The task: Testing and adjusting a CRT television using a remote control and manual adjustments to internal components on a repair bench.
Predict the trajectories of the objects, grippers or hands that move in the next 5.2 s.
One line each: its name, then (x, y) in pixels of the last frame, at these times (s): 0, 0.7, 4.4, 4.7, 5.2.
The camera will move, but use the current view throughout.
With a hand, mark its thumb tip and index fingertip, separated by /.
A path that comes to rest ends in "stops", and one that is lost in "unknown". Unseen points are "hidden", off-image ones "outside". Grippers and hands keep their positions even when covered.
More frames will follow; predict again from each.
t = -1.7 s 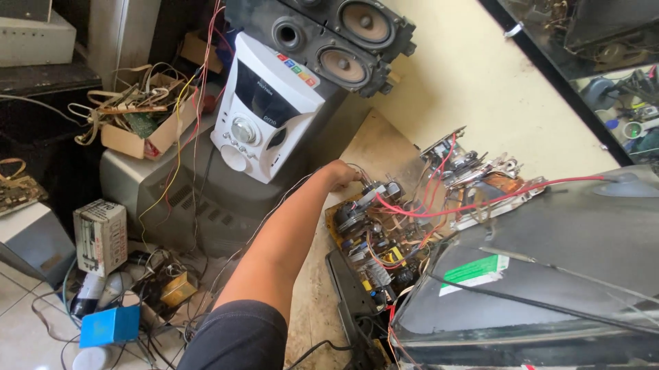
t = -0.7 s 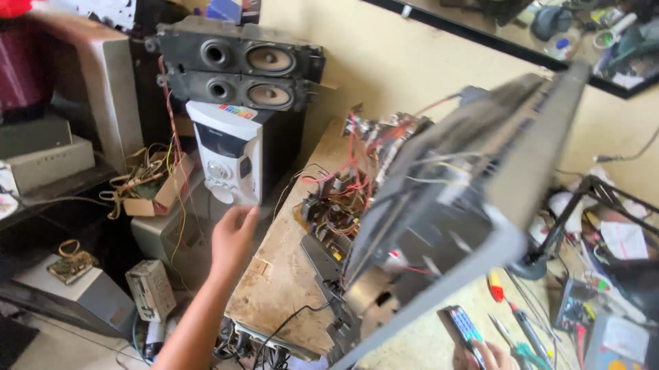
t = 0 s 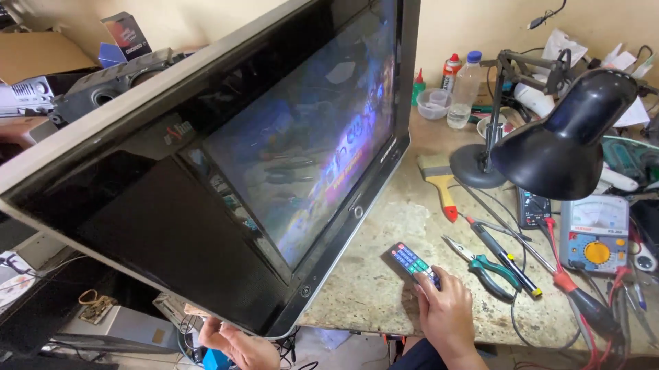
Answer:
black CRT television: (263, 164) (261, 154) (264, 163) (272, 166) (270, 152)
black remote control: (414, 267) (420, 265) (478, 248) (479, 254) (479, 254)
left hand: (222, 326)/(219, 317) (224, 345)/(215, 340) (230, 350)/(212, 340) (230, 338)/(220, 325) (198, 304)/(194, 292)
right hand: (418, 289)/(416, 275) (422, 292)/(421, 276) (466, 267)/(484, 253) (430, 267)/(442, 241) (385, 177)/(388, 172)

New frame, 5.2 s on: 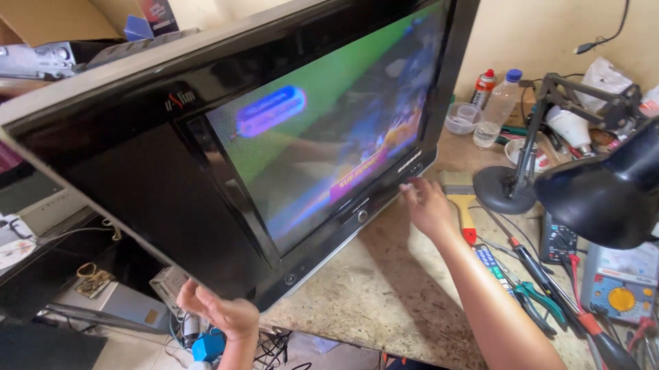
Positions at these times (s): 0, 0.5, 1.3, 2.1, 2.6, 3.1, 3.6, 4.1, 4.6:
black CRT television: (293, 149) (297, 121) (305, 134) (292, 117) stops
left hand: (201, 296)/(197, 283) (181, 240)/(181, 236) (174, 220)/(178, 216) (259, 277)/(245, 276) (275, 275)/(258, 271) (278, 276)/(262, 272) stops
right hand: (405, 188)/(408, 183) (325, 320)/(319, 308) outside outside outside outside/(401, 369) outside/(401, 369) outside/(400, 369) outside

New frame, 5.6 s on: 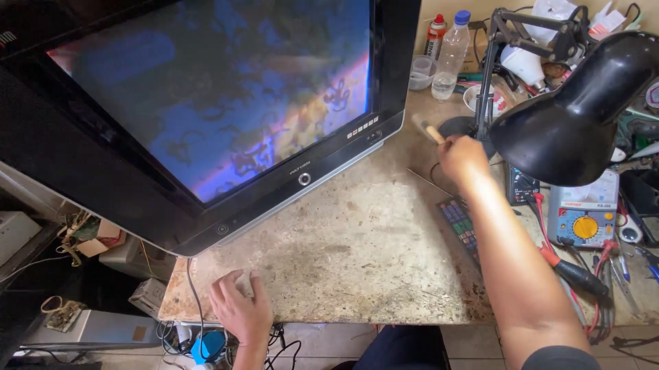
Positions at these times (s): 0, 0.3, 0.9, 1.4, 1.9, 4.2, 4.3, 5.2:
paintbrush with red-tipped handle: (433, 134) (393, 150) (396, 140) (385, 151) (431, 126) (429, 150) stops
right hand: (442, 145)/(447, 151) (409, 159)/(405, 154) (406, 159)/(401, 152) (410, 152)/(399, 146) (436, 139)/(433, 132) unknown

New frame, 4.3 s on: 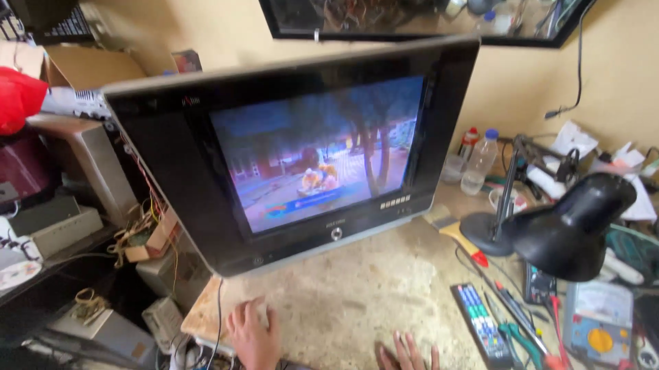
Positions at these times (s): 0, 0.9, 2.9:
right hand: (381, 357)/(381, 343) outside/(387, 344) outside/(613, 360)

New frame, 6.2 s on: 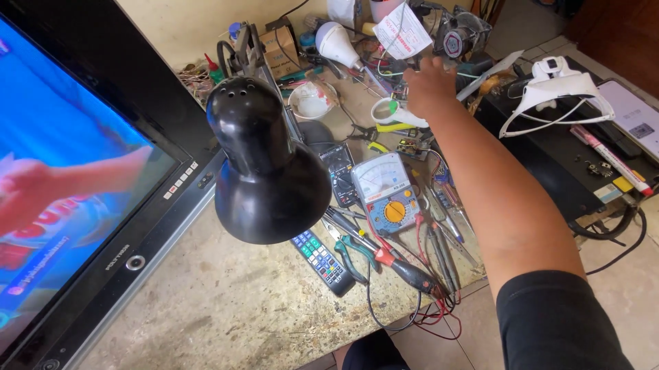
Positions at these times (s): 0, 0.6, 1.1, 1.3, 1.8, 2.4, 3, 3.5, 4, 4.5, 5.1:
black desk lamp: (268, 164) (268, 164) (268, 164) (268, 164) (268, 164) (268, 164) (268, 164) (315, 104) (313, 81) (326, 70) (297, 79)
white plastic cup with red print: (312, 101) (312, 101) (308, 101) (307, 101) (303, 101) (307, 100) (307, 118) hidden hidden hidden (345, 97)
right hand: (414, 101)/(407, 75) (401, 112)/(400, 88) (378, 146)/(383, 127) (372, 139)/(379, 117) (356, 113)/(343, 98) (339, 118)/(332, 110) (342, 122)/(326, 107) (302, 118)/(305, 120) (300, 91)/(307, 85) (297, 85)/(310, 80) (345, 365)/(344, 349)

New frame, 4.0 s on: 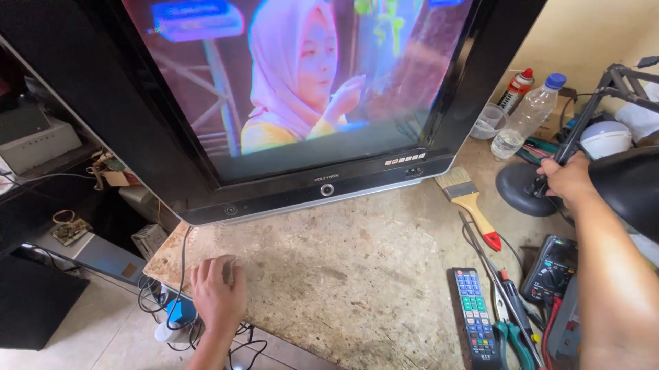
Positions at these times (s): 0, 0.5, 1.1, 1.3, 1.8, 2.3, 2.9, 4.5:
black remote control: (475, 318) (475, 318) (475, 318) (475, 318) (467, 302) (384, 303) (367, 296) (338, 312)
black desk lamp: (608, 170) (615, 166) (632, 166) stops
left hand: (237, 265)/(235, 261) (237, 266)/(235, 262) (221, 275)/(224, 248) (235, 267)/(233, 251) (233, 267)/(232, 257) (235, 271)/(232, 260) (235, 271)/(232, 260) (217, 269)/(218, 258)
right hand: (544, 159)/(554, 159) (544, 151)/(558, 156) outside outside (456, 337)/(479, 330) (381, 342)/(389, 335) (363, 337)/(374, 330) outside

